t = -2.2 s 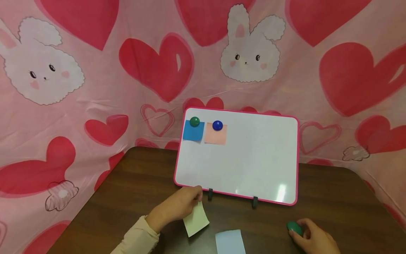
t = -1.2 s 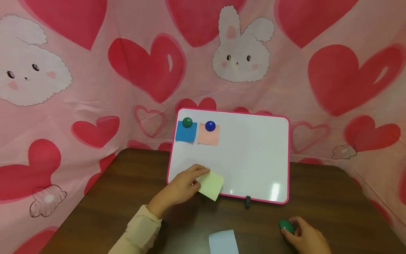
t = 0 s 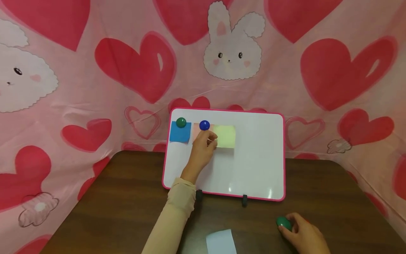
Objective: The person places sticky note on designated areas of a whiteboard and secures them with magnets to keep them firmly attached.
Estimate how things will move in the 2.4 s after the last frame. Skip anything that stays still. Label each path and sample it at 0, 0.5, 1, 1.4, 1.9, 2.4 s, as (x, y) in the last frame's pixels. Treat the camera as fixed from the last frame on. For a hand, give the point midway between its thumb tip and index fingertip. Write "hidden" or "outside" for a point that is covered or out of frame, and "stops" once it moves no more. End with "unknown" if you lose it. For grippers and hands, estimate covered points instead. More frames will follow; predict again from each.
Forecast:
round green magnet: (284, 224) (284, 224) (283, 223) (273, 197) (247, 147) hidden
left hand: (216, 140) (223, 139) stops
right hand: (283, 226) (283, 226) (283, 224) (273, 198) (248, 149) unknown

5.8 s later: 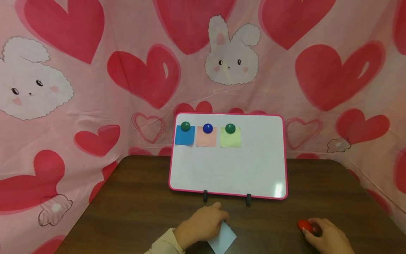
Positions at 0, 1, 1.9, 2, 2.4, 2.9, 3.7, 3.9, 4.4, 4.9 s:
light blue sticky note: (222, 238) (224, 213) (238, 185) (240, 182) (249, 167) (254, 155) (256, 137) stops
left hand: (225, 226) (223, 202) (231, 179) (233, 176) (242, 165) (247, 155) (250, 140) stops
right hand: (308, 230) (307, 231) (307, 230) (307, 230) (306, 230) (306, 229) (305, 229) (305, 228) (304, 228) (302, 225)

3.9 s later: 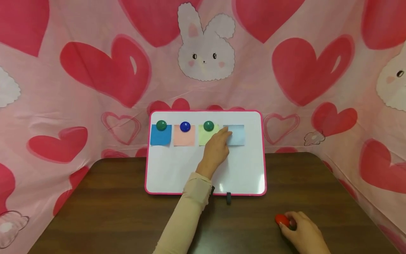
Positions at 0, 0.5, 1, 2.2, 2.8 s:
round red magnet: (282, 221) (282, 220) (279, 218) (247, 142) hidden
right hand: (283, 223) (283, 223) (280, 220) (250, 145) unknown

